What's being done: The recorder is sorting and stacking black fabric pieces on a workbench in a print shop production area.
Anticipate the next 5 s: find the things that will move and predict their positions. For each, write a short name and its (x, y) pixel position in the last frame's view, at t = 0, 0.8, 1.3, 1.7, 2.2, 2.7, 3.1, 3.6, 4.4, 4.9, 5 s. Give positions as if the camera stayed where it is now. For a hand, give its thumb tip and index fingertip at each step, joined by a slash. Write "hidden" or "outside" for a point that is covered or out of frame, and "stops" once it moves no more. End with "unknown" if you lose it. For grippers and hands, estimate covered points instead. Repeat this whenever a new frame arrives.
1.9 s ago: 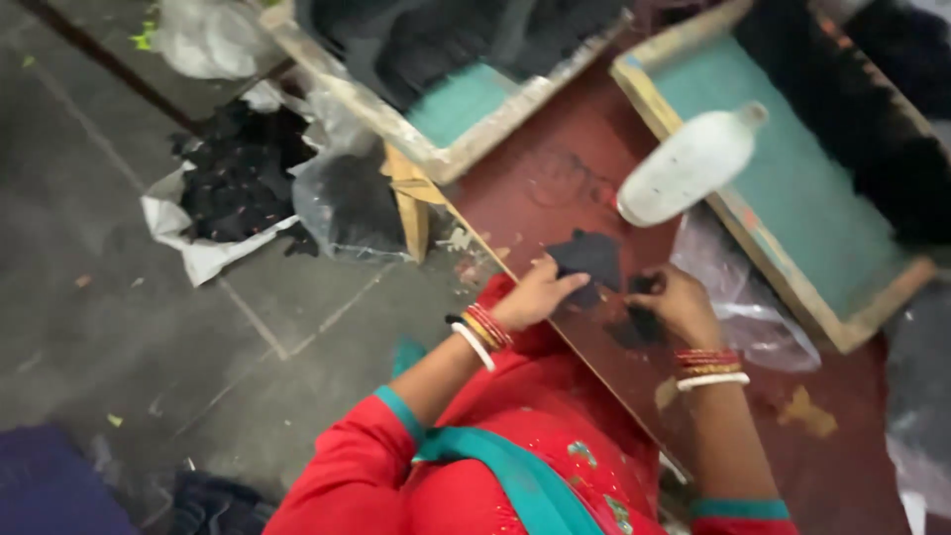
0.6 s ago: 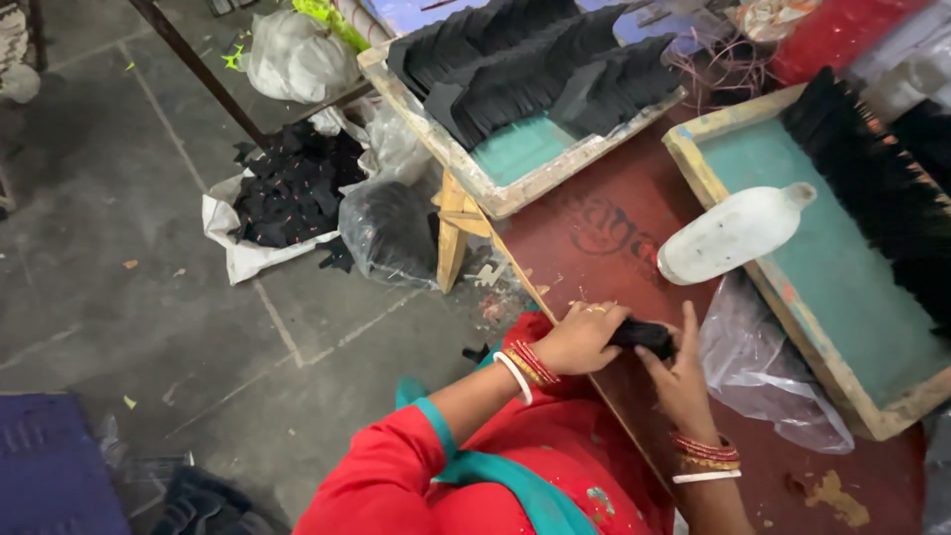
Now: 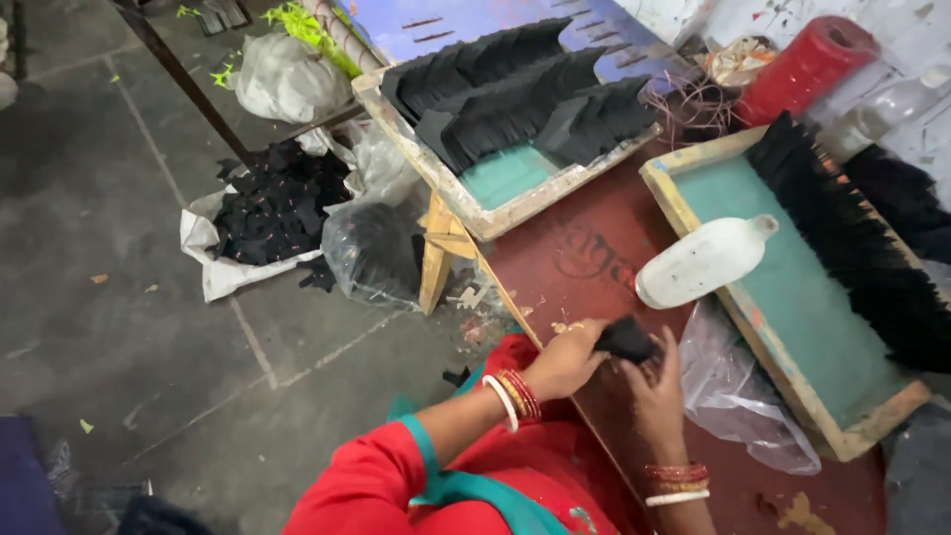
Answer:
small stack of black fabric pieces: (627, 340) (650, 345) (622, 348) (622, 351) (619, 355) (604, 303) (558, 129) (563, 111) stops
left hand: (604, 356)/(611, 324) (614, 353)/(605, 294) (599, 355)/(602, 326) (604, 365)/(608, 332) (599, 366)/(608, 340) (559, 297)/(568, 259) (546, 259)/(542, 256) (544, 255)/(541, 251) (550, 261)/(543, 254) (576, 289)/(560, 278) (583, 304)/(570, 287)
right hand: (620, 365)/(652, 329) (653, 357)/(653, 353) (619, 368)/(635, 348) (614, 377)/(642, 347) (628, 383)/(636, 367) (615, 332)/(624, 321) (564, 154)/(576, 134) (566, 135)/(583, 111) (552, 239)/(583, 196) (803, 415)/(817, 410) (849, 398)/(879, 398)

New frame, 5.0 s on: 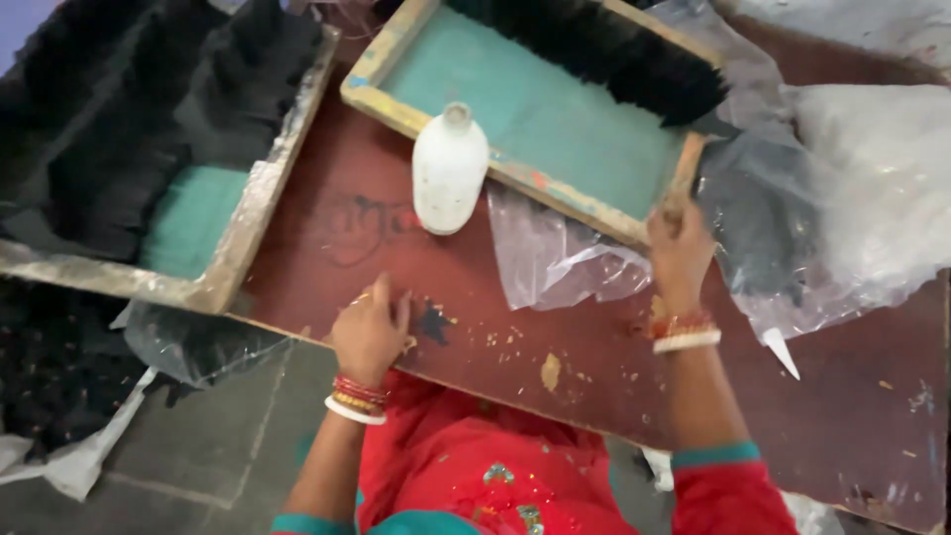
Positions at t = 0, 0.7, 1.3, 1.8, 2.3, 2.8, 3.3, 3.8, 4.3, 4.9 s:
neat stack of black fabric pieces: hidden hidden (665, 75) (688, 84) (708, 92) (680, 228) (512, 341) (523, 329) (540, 330) (536, 338)
left hand: (399, 293)/(376, 286) (391, 305)/(381, 303) (394, 307)/(386, 306) (392, 308)/(383, 303) (391, 303)/(381, 306) (410, 307)/(395, 299) (516, 342)/(525, 327) (534, 381)/(530, 334) (512, 364)/(470, 270) (528, 353)/(525, 274)
right hand: (653, 212)/(673, 196) (722, 87)/(760, 83) (645, 100)/(691, 74) (669, 92)/(722, 82) (700, 101)/(732, 95) (679, 241)/(691, 219) (534, 402)/(532, 331) (541, 372)/(547, 314) (553, 367)/(556, 316) (549, 358)/(534, 306)

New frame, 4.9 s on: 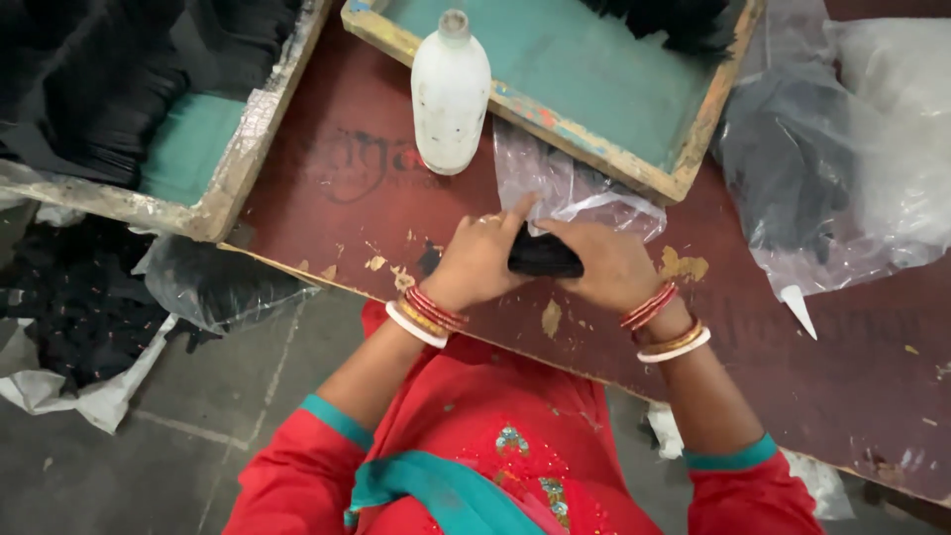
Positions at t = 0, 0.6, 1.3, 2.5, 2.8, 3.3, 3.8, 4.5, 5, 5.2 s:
neat stack of black fabric pieces: (544, 254) (553, 250) (547, 261) (576, 177) (578, 180) stops
left hand: (536, 273)/(534, 191) (530, 287)/(537, 207) (541, 295)/(542, 217) (566, 212)/(546, 147) (566, 204)/(555, 146) (565, 183)/(547, 144) (558, 169)/(544, 146) (553, 170)/(541, 160) stops
right hand: (558, 278)/(542, 222) (535, 287)/(579, 198) (531, 289)/(569, 217) (585, 193)/(628, 134) (615, 146)/(645, 114) outside (678, 1)/outside (655, 2)/outside outside outside

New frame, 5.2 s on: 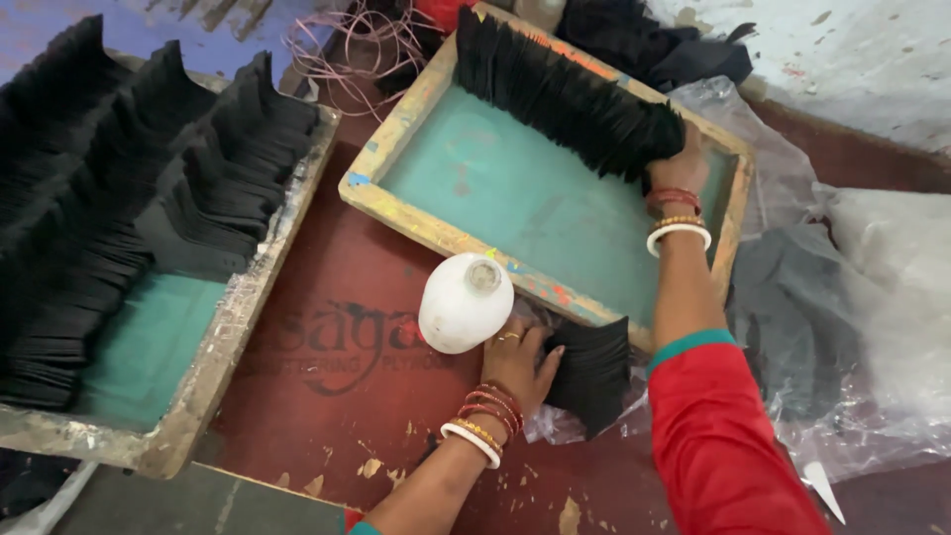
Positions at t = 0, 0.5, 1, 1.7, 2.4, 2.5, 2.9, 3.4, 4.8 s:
thick bunch of black fabric pieces: (658, 135) (675, 136) (658, 133) (782, 187) (532, 484) (525, 486) (533, 470) (537, 463) (554, 493)
left hand: (559, 346)/(547, 330) (558, 350)/(548, 333) (555, 350)/(545, 335) (558, 347)/(545, 335) (526, 465)/(558, 460) (517, 468)/(544, 460) (503, 499)/(519, 465) (538, 477)/(549, 469) (516, 524)/(516, 406)
right hand: (657, 147)/(680, 117) (679, 152)/(701, 118) (677, 141)/(673, 108) (764, 208)/(791, 184) (581, 533)/(539, 503) outside/(540, 496) (587, 507)/(636, 429) (560, 493)/(611, 432) outside/(600, 439)

